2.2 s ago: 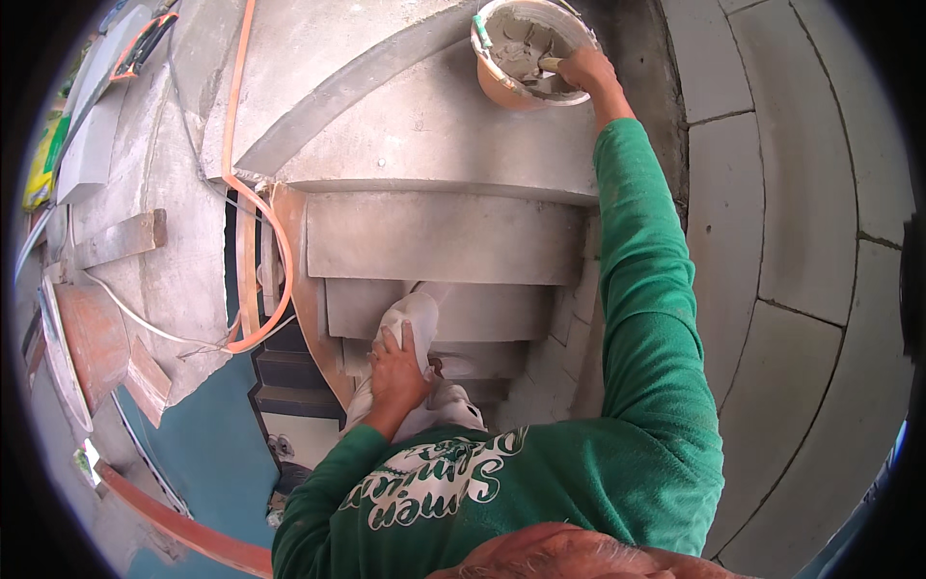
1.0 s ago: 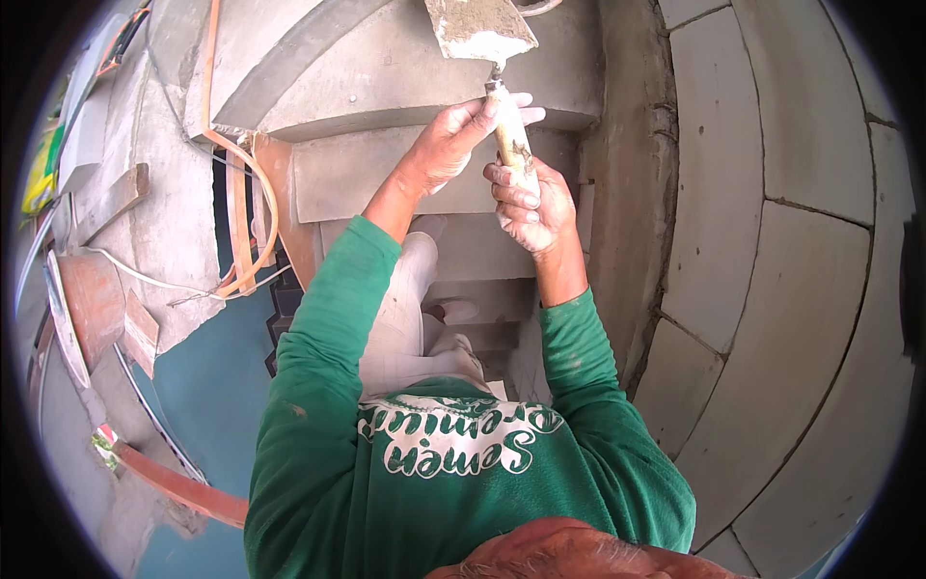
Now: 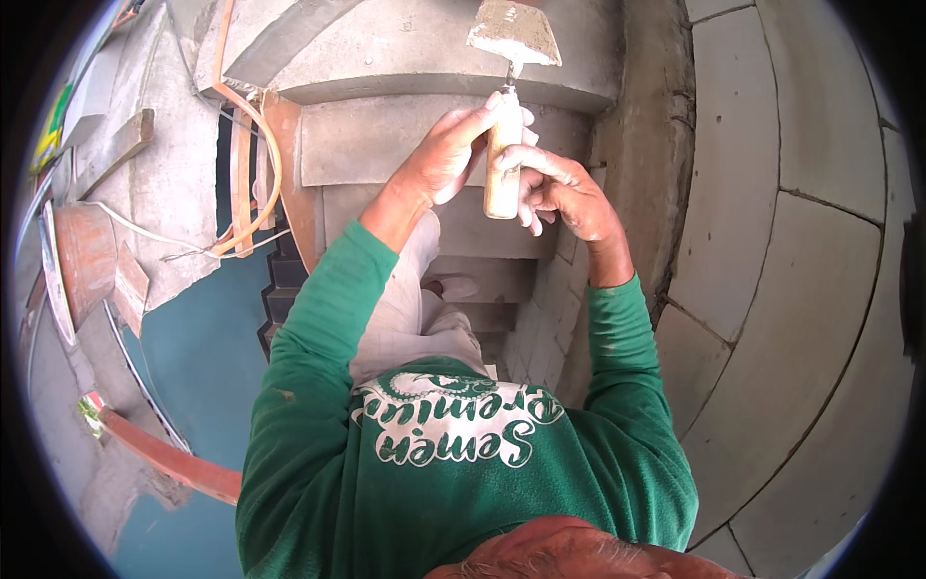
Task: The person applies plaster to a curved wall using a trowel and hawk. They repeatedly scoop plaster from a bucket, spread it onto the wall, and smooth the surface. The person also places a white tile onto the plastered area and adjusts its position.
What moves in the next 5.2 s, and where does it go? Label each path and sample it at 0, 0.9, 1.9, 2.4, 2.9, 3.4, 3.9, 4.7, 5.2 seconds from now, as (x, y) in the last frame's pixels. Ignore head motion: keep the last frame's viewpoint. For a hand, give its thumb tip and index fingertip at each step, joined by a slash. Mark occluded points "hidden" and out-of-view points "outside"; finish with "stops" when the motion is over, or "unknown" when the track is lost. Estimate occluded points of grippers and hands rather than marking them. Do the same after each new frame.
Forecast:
square-bladed trowel with pale wooden handle: (509, 87) (325, 203) (689, 472) (548, 577) outside (573, 578) outside outside outside
left hand: (494, 102)/(525, 116) (322, 218)/(350, 216) (646, 521)/(674, 481) (627, 480)/(630, 457) (626, 462)/(630, 436) (622, 456)/(624, 428) (613, 451)/(616, 427) (603, 431)/(604, 411) (599, 406)/(598, 384)
right hand: (541, 203)/(493, 157) outside (640, 515)/(671, 494) (544, 576)/(554, 570) outside/(565, 574) (567, 577)/(575, 565) outside outside outside

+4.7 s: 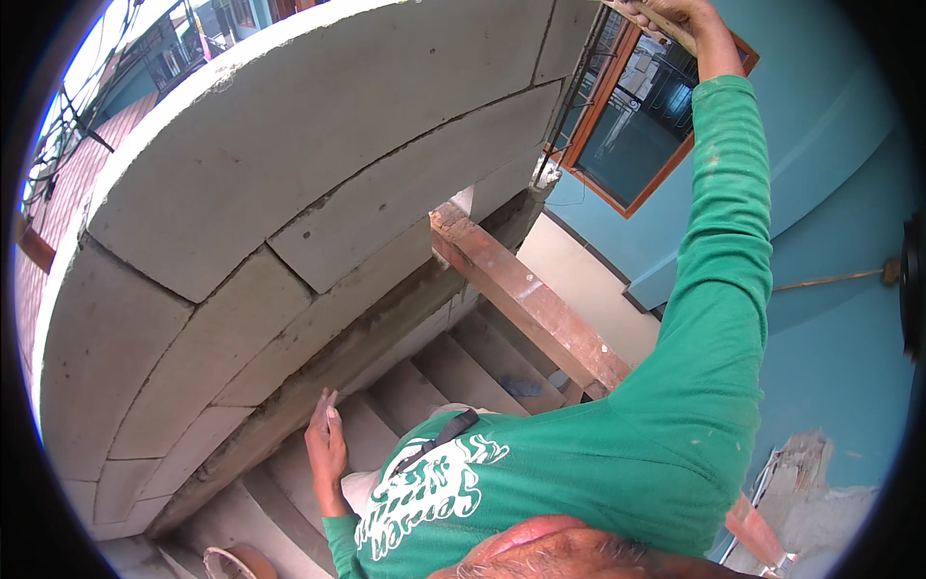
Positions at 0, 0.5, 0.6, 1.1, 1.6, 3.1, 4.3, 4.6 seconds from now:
square-bladed trowel with pale wooden handle: (625, 10) outside outside outside (461, 203) (228, 565) outside outside
left hand: (331, 407)/(334, 395) (326, 425)/(328, 414) (324, 427)/(326, 416) (326, 423)/(327, 411) (349, 465)/(346, 460) (432, 558)/(442, 553) outside outside
right hand: outside/(618, 2) outside outside outside (499, 159)/(519, 146) (236, 544)/(245, 535) (263, 521)/(264, 516) (250, 482)/(252, 472)

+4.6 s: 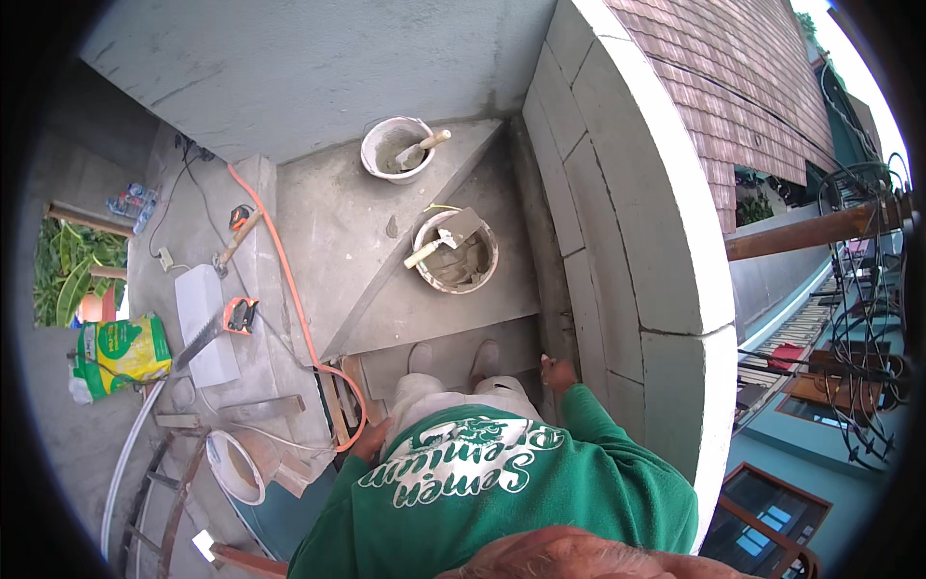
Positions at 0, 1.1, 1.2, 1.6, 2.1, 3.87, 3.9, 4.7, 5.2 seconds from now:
left hand: (391, 415)/(388, 422) (401, 301)/(393, 303) (412, 302)/(409, 297) (368, 348)/(364, 347) (331, 337)/(320, 345) (377, 378)/(370, 377) (378, 380)/(370, 379) (383, 310)/(366, 299) (429, 225)/(413, 220)
right hand: (541, 365)/(546, 366) (470, 494)/(466, 498) (485, 489)/(476, 494) (521, 468)/(525, 467) (509, 424)/(516, 422) (487, 335)/(492, 331) (485, 327)/(489, 324) (436, 261)/(439, 264) (438, 253)/(442, 256)

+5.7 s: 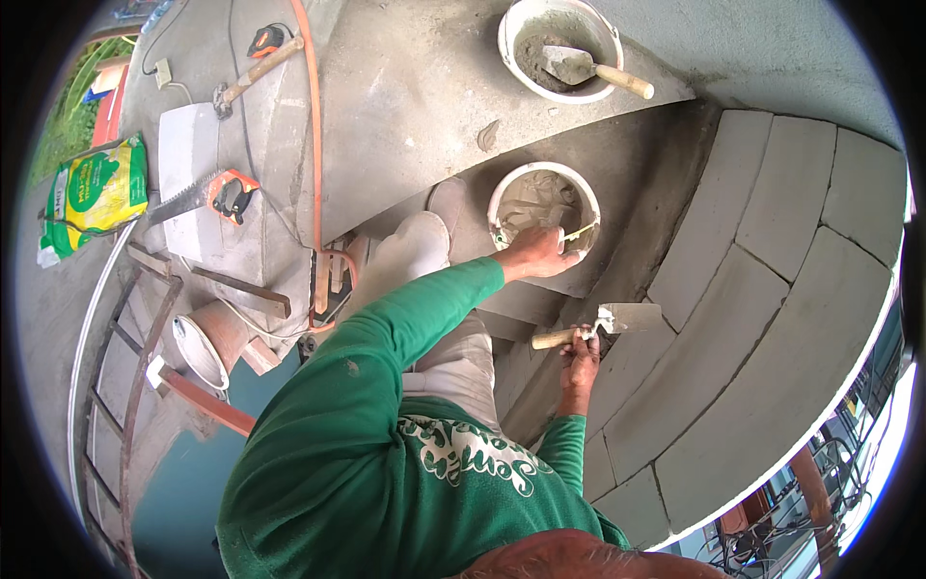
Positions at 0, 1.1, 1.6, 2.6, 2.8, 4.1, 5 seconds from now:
square-bladed trowel with pale wooden handle: (598, 326) (427, 98) (412, 91) hidden hidden hidden hidden
orange mortar bucket with green handle grip: (544, 213) (379, 90) (379, 68) stops
left hand: (580, 261)/(555, 252) (299, 88)/(273, 92) (320, 280)/(312, 276) (519, 156)/(507, 123) (573, 112)/(558, 81) unknown
right hand: (578, 333)/(583, 326) (398, 119)/(415, 120) (544, 270)/(557, 259) (773, 403)/(768, 399) (812, 409)/(803, 404) unknown

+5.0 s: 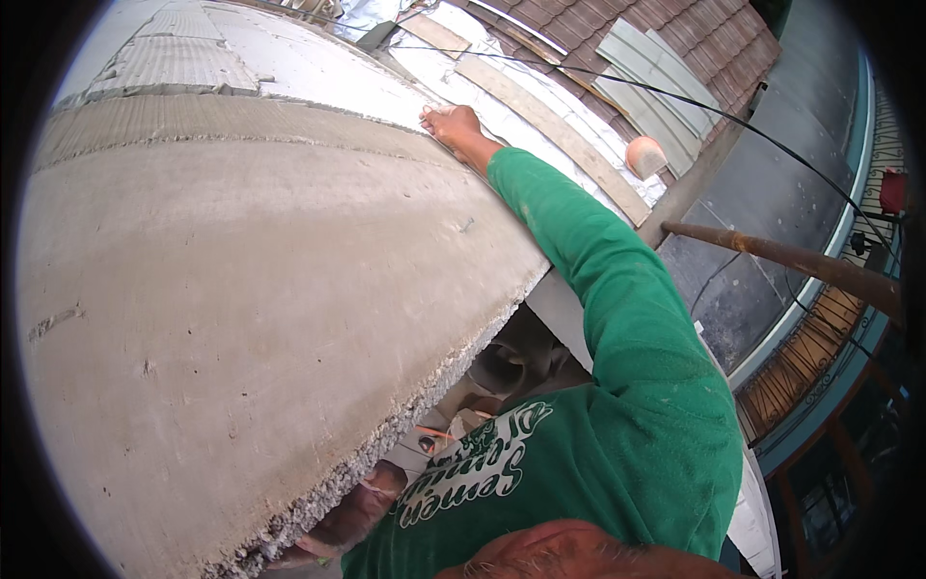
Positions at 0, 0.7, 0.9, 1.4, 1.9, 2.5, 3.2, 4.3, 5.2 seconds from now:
thin metal nails: hidden hidden hidden (446, 69) (633, 269) (667, 447) (701, 413) (592, 515) hidden
right hand: (422, 110)/(421, 123) (423, 109)/(422, 121) (422, 99)/(421, 111) (444, 60)/(438, 74) (633, 228)/(613, 241) (674, 440)/(666, 433) (666, 411)/(684, 416) (595, 517)/(587, 514) (548, 492)/(537, 485)

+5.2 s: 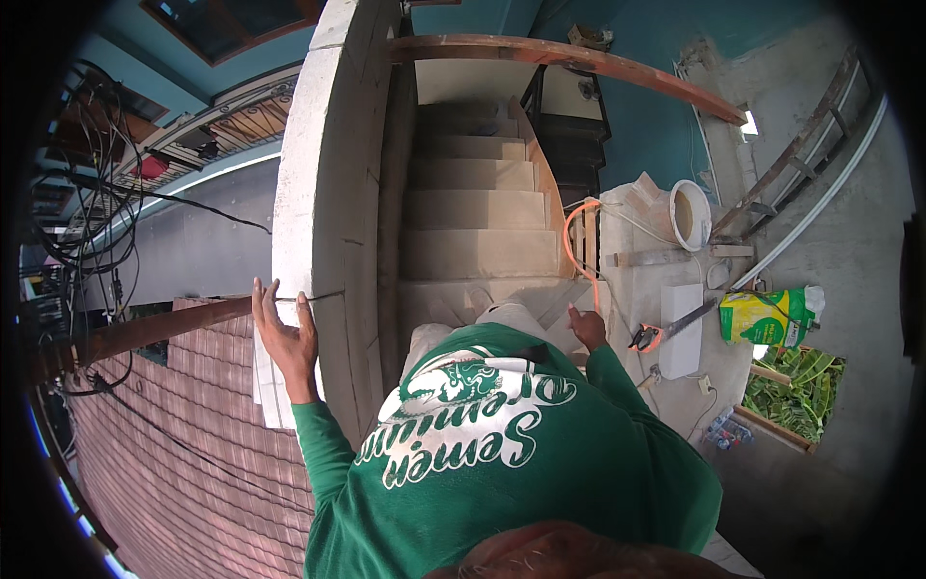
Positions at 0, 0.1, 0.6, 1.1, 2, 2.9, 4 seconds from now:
left hand: (297, 296)/(276, 281) (307, 293)/(287, 276) (406, 309)/(390, 283) (451, 302)/(442, 278) (406, 273)/(413, 253) (430, 297)/(434, 288) (682, 505)/(676, 442)
right hand: (566, 310)/(574, 317) (574, 318)/(587, 320) (575, 318)/(577, 320) (586, 310)/(592, 312) (576, 357)/(572, 372) (592, 321)/(587, 332) (590, 329)/(591, 334)

